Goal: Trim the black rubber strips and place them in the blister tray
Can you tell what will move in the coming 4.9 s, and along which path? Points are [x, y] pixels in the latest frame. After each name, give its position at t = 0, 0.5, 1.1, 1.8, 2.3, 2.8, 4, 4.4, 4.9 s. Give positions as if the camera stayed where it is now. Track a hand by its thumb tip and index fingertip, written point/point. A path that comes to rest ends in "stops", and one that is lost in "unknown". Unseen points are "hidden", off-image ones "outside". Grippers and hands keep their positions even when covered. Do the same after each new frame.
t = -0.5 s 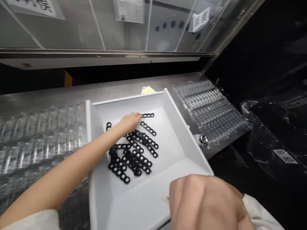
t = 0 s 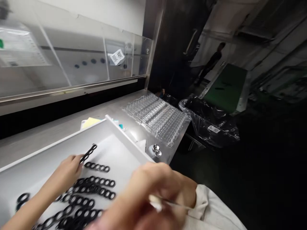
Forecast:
black rubber strip: [88, 154] [90, 199] [65, 205] outside outside hidden hidden hidden hidden
black rubber strip: [97, 167] [97, 167] [97, 167] [97, 167] [97, 167] [97, 167] [94, 175] outside outside
small metal trimming tool: hidden [122, 177] [117, 175] [108, 185] [106, 189] [121, 173] [91, 177] [81, 194] [92, 197]
left hand: [84, 161]/[87, 160] [71, 224]/[75, 208] [67, 221]/[60, 210] outside/[49, 221] outside unknown

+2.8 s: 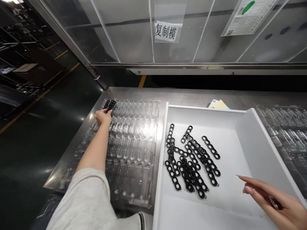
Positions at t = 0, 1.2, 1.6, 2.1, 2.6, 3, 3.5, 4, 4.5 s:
black rubber strip: [211, 147] [229, 164] [243, 202] [260, 221] [252, 219] [273, 215] [269, 206] [276, 207] [288, 210]
small metal trimming tool: [275, 203] [238, 169] outside outside outside outside [301, 217] [301, 216] outside
left hand: [112, 111]/[109, 110] [215, 161]/[206, 145] [227, 199]/[225, 182] [231, 215]/[236, 199] [237, 219]/[254, 209] [230, 210]/[253, 201] [224, 207]/[248, 196] [227, 211]/[249, 199] [231, 216]/[251, 200]
right hand: [248, 191]/[240, 179] [231, 167]/[226, 166] [286, 205]/[267, 205] outside outside outside/[285, 200] [303, 224]/[275, 192] [301, 224]/[278, 192] [300, 219]/[290, 194]

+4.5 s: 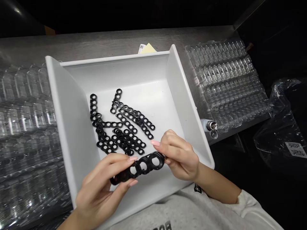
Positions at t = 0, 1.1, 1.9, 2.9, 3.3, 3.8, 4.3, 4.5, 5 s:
black rubber strip: [138, 168] [138, 166] [136, 156] outside outside outside stops
black rubber strip: [116, 101] [116, 101] [116, 101] [116, 101] [116, 101] [114, 99] [120, 135] [143, 148] [132, 198]
small metal trimming tool: [166, 158] [164, 151] [174, 156] [159, 166] [152, 150] [128, 98] [154, 185] [191, 185] [204, 185]
left hand: [130, 176]/[132, 160] [129, 173]/[132, 159] [126, 160]/[118, 139] outside outside outside/[8, 149] [77, 182]/[70, 138] [97, 210]/[98, 168] [124, 214]/[137, 195]
right hand: [167, 158]/[153, 141] [163, 166]/[152, 153] [157, 167]/[159, 167] [141, 162]/[149, 161] [138, 148]/[142, 150] [105, 110]/[105, 110] [113, 172]/[105, 155] [164, 178]/[174, 166] [186, 181]/[176, 188]

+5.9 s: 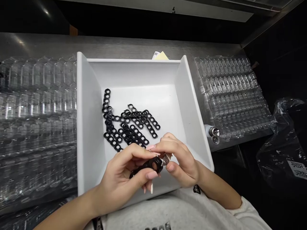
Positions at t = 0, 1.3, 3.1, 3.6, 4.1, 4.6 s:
black rubber strip: [146, 168] [149, 162] outside outside outside [3, 72]
small metal trimming tool: [166, 158] [165, 154] [174, 138] [171, 132] [168, 127] [179, 131]
left hand: [152, 172]/[155, 160] [152, 169]/[158, 154] outside/[9, 104] outside outside/[5, 80] [58, 109]/[66, 95]
right hand: [168, 170]/[148, 150] [158, 180]/[161, 160] [163, 134]/[170, 147] unknown

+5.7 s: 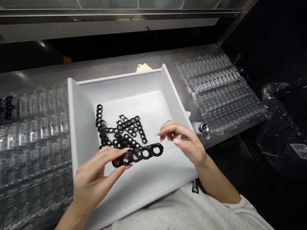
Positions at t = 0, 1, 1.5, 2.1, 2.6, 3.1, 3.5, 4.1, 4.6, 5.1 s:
black rubber strip: [138, 155] [137, 148] [139, 148] [141, 154] [138, 153] [141, 150] [142, 151] [140, 146] [78, 134] outside
small metal trimming tool: [182, 137] [160, 139] [161, 138] [168, 133] [165, 137] [165, 139] [165, 144] [168, 143] [154, 145] [145, 146]
left hand: [125, 163]/[128, 152] [126, 158]/[127, 144] [129, 161]/[129, 145] [131, 162]/[131, 145] [129, 160]/[129, 145] [131, 161]/[132, 146] [131, 162]/[132, 145] [126, 152]/[121, 131] [83, 150]/[96, 139] [5, 111]/outside
right hand: [173, 140]/[158, 135] [160, 147]/[145, 125] [162, 143]/[145, 126] [168, 136]/[161, 130] [160, 145]/[162, 145] [157, 152]/[163, 147] [157, 153]/[166, 152] [157, 147]/[161, 151] [135, 162]/[126, 169] [138, 143]/[144, 150]

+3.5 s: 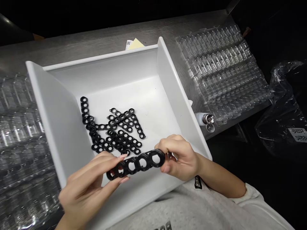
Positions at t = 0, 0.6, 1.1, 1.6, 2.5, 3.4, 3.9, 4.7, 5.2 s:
black rubber strip: [136, 164] [134, 158] [34, 151] outside outside outside outside hidden hidden
black rubber strip: [137, 125] [137, 125] [137, 125] [137, 125] [138, 126] [119, 179] [124, 167] [125, 165] [131, 168]
small metal trimming tool: [169, 155] [174, 156] [153, 152] [142, 149] hidden [162, 178] [147, 163] [141, 158] [144, 153]
left hand: [125, 172]/[123, 157] [118, 160]/[106, 138] [42, 178]/[67, 153] outside [42, 174]/[48, 154] [124, 190]/[126, 183] [131, 167]/[128, 158] [130, 168]/[128, 156] [135, 171]/[135, 159]
right hand: [158, 176]/[170, 164] [158, 165]/[163, 165] [130, 175]/[118, 187] [133, 146]/[141, 153] [138, 136]/[136, 127] [155, 177]/[132, 174] [151, 169]/[124, 149] [145, 164]/[120, 144] [146, 158]/[125, 143]

